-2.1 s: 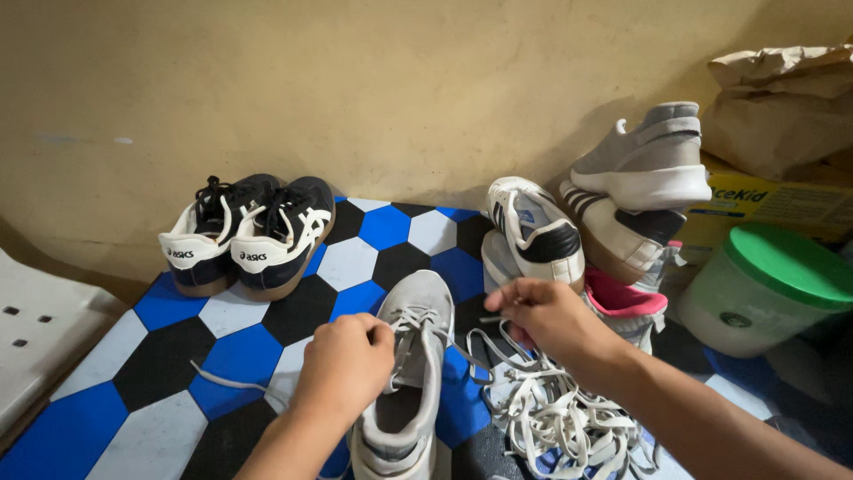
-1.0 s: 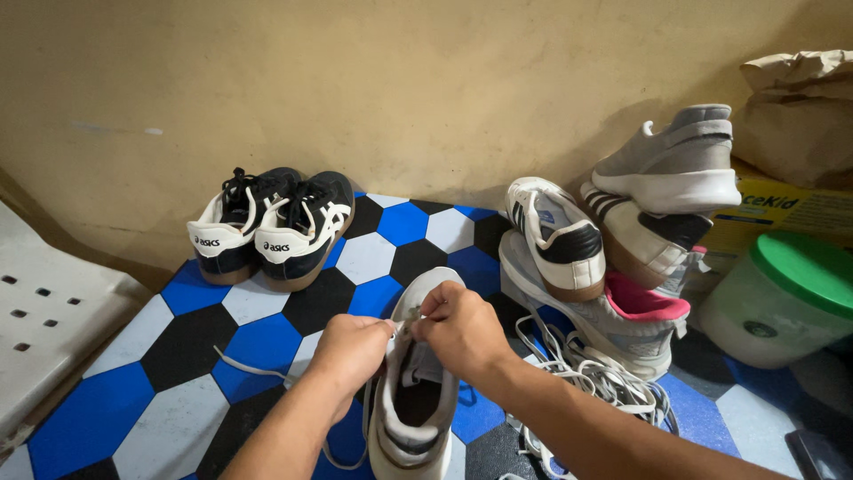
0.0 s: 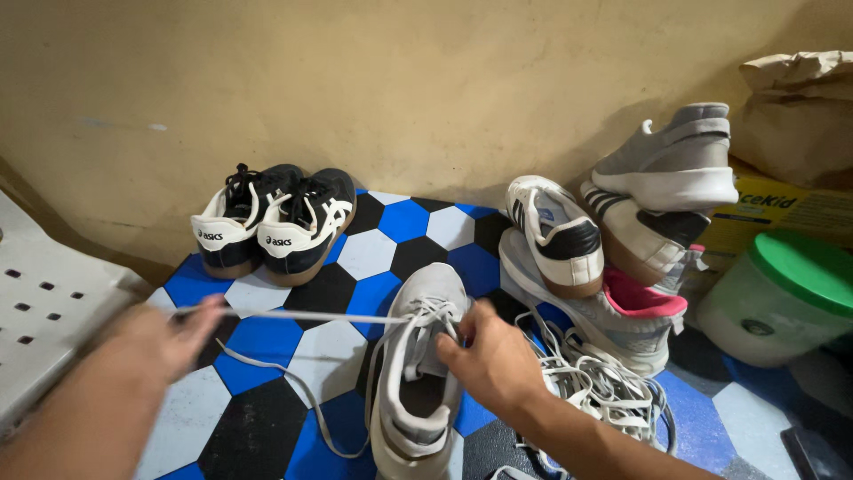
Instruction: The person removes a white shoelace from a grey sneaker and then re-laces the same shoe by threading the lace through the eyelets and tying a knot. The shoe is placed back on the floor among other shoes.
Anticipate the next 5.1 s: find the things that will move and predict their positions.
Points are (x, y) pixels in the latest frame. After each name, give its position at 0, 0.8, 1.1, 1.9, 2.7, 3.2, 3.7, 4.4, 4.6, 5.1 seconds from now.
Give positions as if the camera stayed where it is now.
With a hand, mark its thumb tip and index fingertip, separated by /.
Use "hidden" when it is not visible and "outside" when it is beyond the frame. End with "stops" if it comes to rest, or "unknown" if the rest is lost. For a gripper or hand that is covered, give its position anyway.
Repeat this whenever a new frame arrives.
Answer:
grey sneaker with white sole: (420, 369) (425, 368) (421, 371) (431, 366) (431, 366) (433, 368) (433, 368) (433, 368) (433, 368) (438, 376)
white shoelace: (400, 319) (424, 317) (411, 320) (424, 313) (402, 302) (463, 282) (422, 292) (441, 290) (446, 295) (453, 317)
left hand: (185, 303)/(176, 341) (411, 321)/(411, 324) (332, 317)/(342, 318) (398, 314)/(397, 351) (280, 188)/(280, 197) (460, 299)/(458, 300) (381, 301)/(372, 302) (443, 277)/(450, 268) (449, 272)/(449, 272) (447, 319)/(443, 323)
right hand: (440, 342)/(470, 334) (447, 343)/(468, 357) (451, 341)/(465, 356) (461, 333)/(474, 341) (451, 333)/(469, 345) (476, 239)/(451, 265) (508, 248)/(496, 251) (471, 262)/(465, 267) (470, 267)/(463, 275) (461, 329)/(461, 337)

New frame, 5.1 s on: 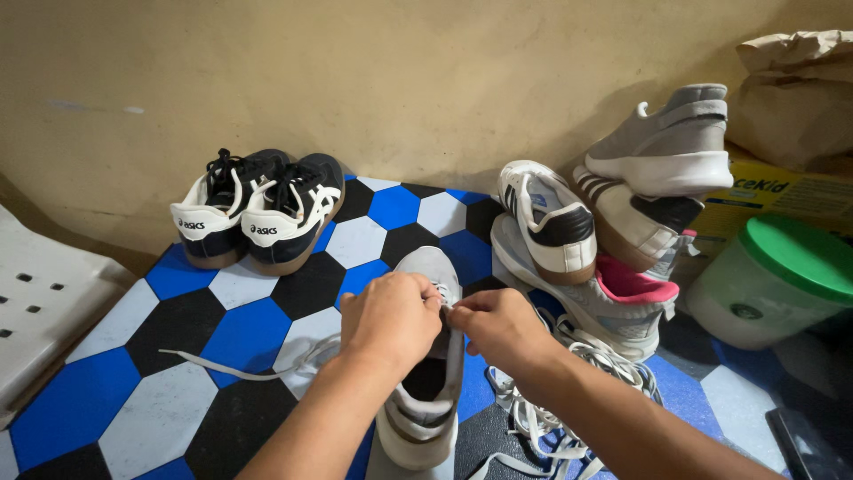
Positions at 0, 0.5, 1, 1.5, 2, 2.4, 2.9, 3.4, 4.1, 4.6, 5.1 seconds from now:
grey sneaker with white sole: (425, 361) (435, 361) (436, 365) (433, 358) (430, 345) (428, 347) (427, 351) (427, 349) (428, 352) (427, 352) (434, 347)
left hand: (435, 304)/(431, 308) (438, 312)/(438, 315) (441, 311)/(439, 310) (437, 316)/(433, 309) (422, 325)/(375, 267) (421, 326)/(370, 265) (421, 327)/(367, 271) (419, 326)/(375, 275) (426, 324)/(398, 270) (430, 304)/(437, 293) (434, 301)/(433, 293)
right hand: (448, 314)/(449, 322) (470, 312)/(459, 319) (465, 308)/(465, 324) (454, 306)/(457, 321) (568, 286)/(569, 289) (485, 303)/(482, 291) (573, 319)/(563, 316) (467, 318)/(459, 302) (506, 316)/(497, 303) (459, 307)/(461, 303) (477, 319)/(488, 318)

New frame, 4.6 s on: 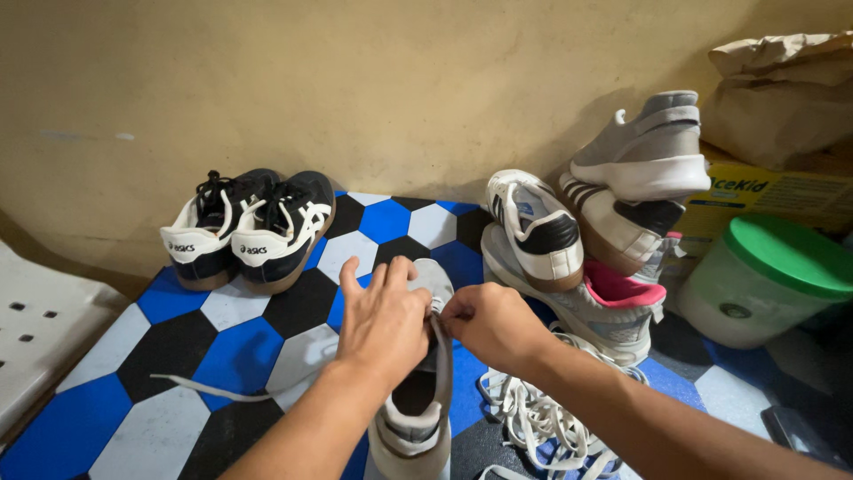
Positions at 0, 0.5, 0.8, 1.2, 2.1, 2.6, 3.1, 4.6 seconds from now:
grey sneaker with white sole: (417, 372) (423, 367) (422, 366) (425, 367) (435, 365) (435, 365) (436, 362) (423, 352)
white shoelace: (435, 311) (438, 313) (435, 309) (448, 307) (503, 247) (545, 235) (441, 305) (415, 306)
left hand: (418, 324)/(424, 313) (422, 320)/(420, 313) (418, 328)/(402, 286) (425, 332)/(400, 296) (500, 268)/(489, 287) (489, 297)/(482, 279) (420, 337)/(400, 325) (388, 302)/(390, 310)
right hand: (447, 325)/(449, 321) (464, 337)/(475, 335) (497, 304)/(506, 302) (511, 200)/(500, 196) (504, 97)/(489, 90) (518, 111)/(507, 114) (481, 307)/(468, 303) (429, 327)/(434, 307)

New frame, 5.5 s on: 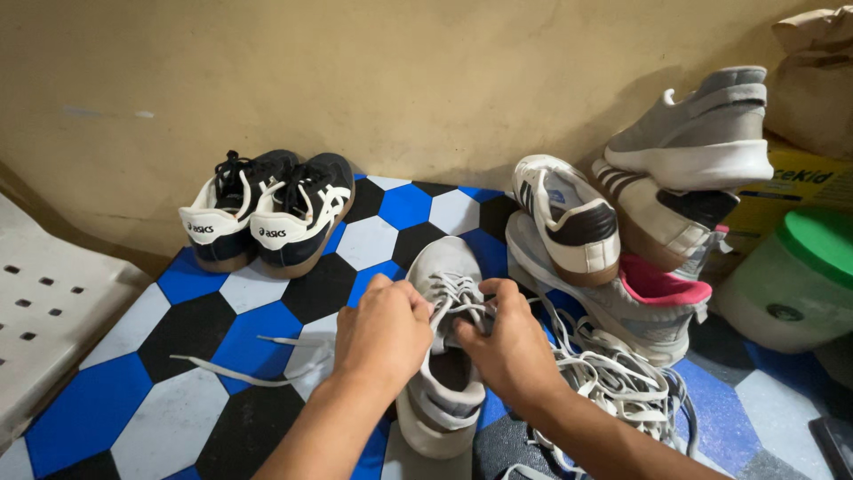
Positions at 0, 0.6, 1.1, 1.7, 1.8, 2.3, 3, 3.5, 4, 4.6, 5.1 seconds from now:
white shoelace: (444, 296) (420, 308) (425, 294) (393, 283) (389, 280) (442, 298) (430, 281) (438, 270) (446, 282) (450, 286) (455, 280)
left hand: (423, 308)/(416, 311) (359, 378)/(354, 393) (393, 293)/(395, 301) (244, 224)/(252, 221) (243, 198)/(253, 188) (468, 257)/(492, 271) (399, 271)/(413, 263) (424, 261)/(434, 252) (441, 267)/(436, 271) (448, 293)/(443, 301) (465, 294)/(458, 301)
right hand: (460, 327)/(489, 287) (469, 325)/(482, 295) (465, 314)/(476, 287) (457, 318)/(472, 302) (459, 313)/(472, 302) (480, 230)/(453, 259) (487, 265)/(473, 259) (461, 249)/(456, 254) (457, 282)/(463, 286) (475, 291)/(469, 305) (480, 289)/(488, 308)

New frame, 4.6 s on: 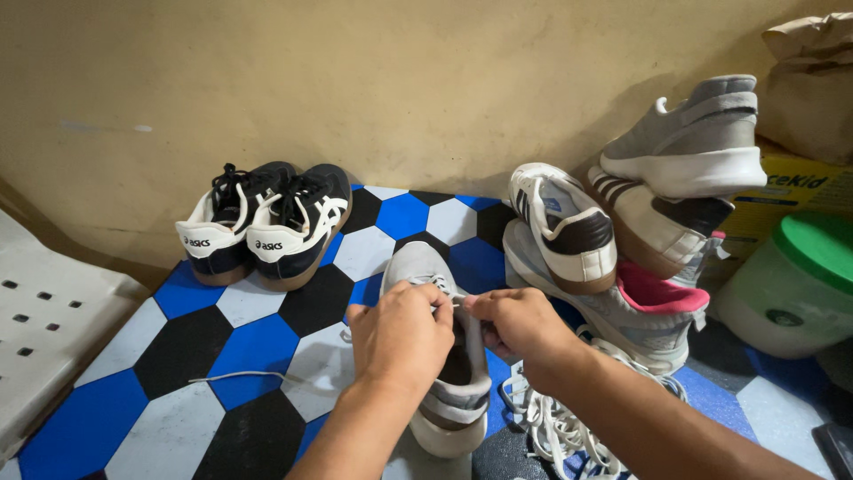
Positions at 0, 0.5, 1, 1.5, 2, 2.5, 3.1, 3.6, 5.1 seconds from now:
left hand: (444, 304)/(440, 312) (461, 304)/(454, 311) (459, 309)/(450, 313) (439, 334)/(422, 283) (429, 337)/(390, 301) (429, 341)/(387, 314) (347, 299)/(352, 279) (434, 317)/(438, 298) (446, 321)/(437, 283)
right hand: (472, 301)/(466, 315) (477, 299)/(485, 318) (468, 301)/(477, 318) (493, 294)/(503, 314) (615, 331)/(615, 333) (474, 315)/(468, 318) (617, 333)/(613, 331) (478, 328)/(476, 316) (481, 304)/(483, 295)

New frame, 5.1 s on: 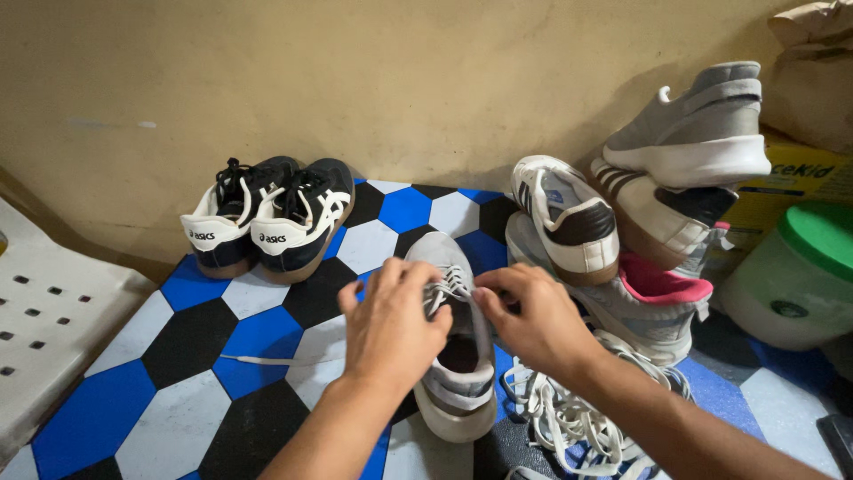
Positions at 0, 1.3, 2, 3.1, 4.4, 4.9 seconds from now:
grey sneaker with white sole: (448, 336) (453, 331) (447, 326) (446, 331) (427, 276) (437, 291)
white shoelace: (449, 285) (451, 279) (445, 280) (446, 282) (414, 269) (444, 282)
left hand: (447, 314)/(438, 277) (445, 301)/(428, 292) (411, 299)/(398, 298) (470, 309)/(478, 301) (370, 271)/(380, 297) (417, 291)/(423, 300)
right hand: (482, 297)/(484, 288) (469, 300)/(494, 296) (487, 310)/(506, 307) (498, 296)/(487, 325) (509, 207)/(495, 228) (524, 250)/(504, 268)

